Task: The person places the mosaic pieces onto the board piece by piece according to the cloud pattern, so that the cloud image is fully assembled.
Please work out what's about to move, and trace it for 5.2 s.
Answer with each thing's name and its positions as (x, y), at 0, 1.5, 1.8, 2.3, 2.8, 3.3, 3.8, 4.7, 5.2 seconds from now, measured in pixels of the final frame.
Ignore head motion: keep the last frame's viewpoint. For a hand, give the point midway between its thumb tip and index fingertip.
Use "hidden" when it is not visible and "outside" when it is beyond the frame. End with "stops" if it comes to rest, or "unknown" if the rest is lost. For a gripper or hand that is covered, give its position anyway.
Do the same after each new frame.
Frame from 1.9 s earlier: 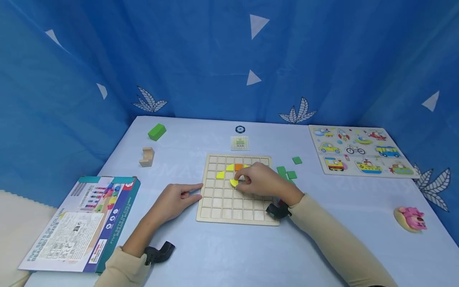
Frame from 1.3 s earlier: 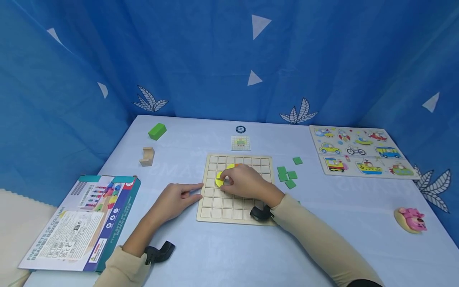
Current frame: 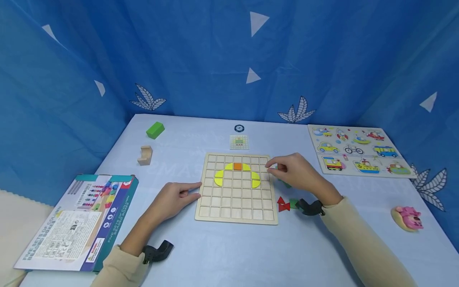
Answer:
green square tile: (294, 204) (275, 191) (250, 183) (230, 174) stops
right hand: (267, 172) (276, 197) (251, 187) (230, 176) (226, 175) (245, 164) (284, 181) (290, 187) (293, 188)

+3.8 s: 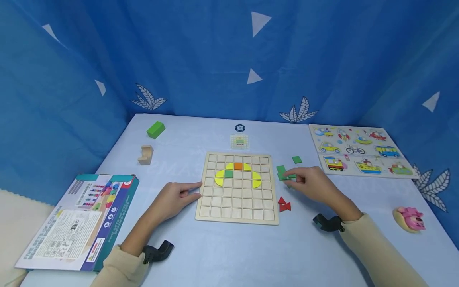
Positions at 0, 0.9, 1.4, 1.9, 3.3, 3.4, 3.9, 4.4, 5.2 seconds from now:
green square tile: (290, 183) (290, 183) (291, 185) (275, 184) (237, 175) stops
right hand: (285, 181) (292, 187) (294, 189) (277, 188) (238, 177) (239, 177) (276, 166) (296, 174) (294, 174)

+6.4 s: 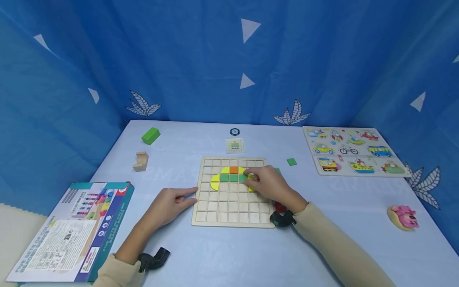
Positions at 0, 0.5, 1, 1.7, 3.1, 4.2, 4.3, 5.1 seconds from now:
green square tile: (291, 162) (291, 162) (291, 162) (289, 161) (244, 185) stops
right hand: (243, 180) (260, 165) (292, 159) (291, 162) (244, 188) (252, 177) (255, 175) (281, 172)

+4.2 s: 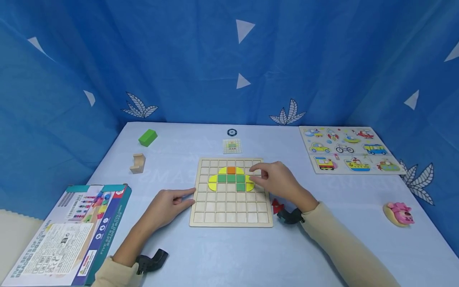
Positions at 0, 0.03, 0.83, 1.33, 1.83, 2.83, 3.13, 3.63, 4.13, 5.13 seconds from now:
green square tile: (273, 171) (273, 171) (273, 171) (272, 170) (272, 167) (233, 186) stops
right hand: (250, 177) (252, 175) (278, 171) (276, 172) (275, 169) (236, 188) (233, 189) (233, 190) (266, 177) (275, 182)

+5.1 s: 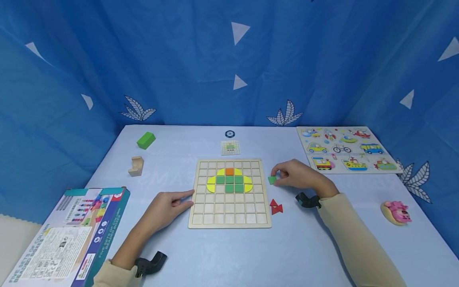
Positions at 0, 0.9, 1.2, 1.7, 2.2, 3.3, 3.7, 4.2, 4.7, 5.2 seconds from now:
green square tile: (273, 180) (240, 186) (224, 186) (221, 187) stops
red triangle tile: (273, 203) (273, 203) (273, 203) (273, 203) (273, 203) (273, 203) (273, 203) (264, 195) (230, 195) (220, 197)
right hand: (273, 183) (239, 190) (224, 190) (219, 191) (232, 180) (274, 206) (272, 207) (263, 200) (228, 199) (217, 201)

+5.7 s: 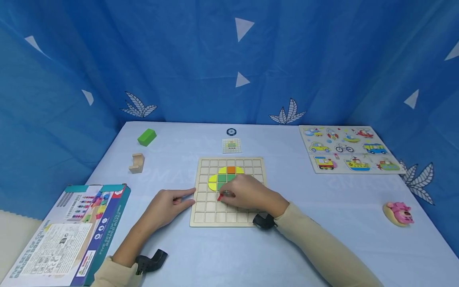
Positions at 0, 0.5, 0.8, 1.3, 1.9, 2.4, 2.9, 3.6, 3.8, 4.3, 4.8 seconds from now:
red triangle tile: (281, 208) (281, 208) (281, 208) (280, 208) (278, 206) (249, 204) (232, 198) stops
right hand: (219, 200) (268, 197) (283, 209) (283, 213) (279, 210) (249, 208) (232, 201) (231, 200) (242, 200) (275, 213) (273, 215)

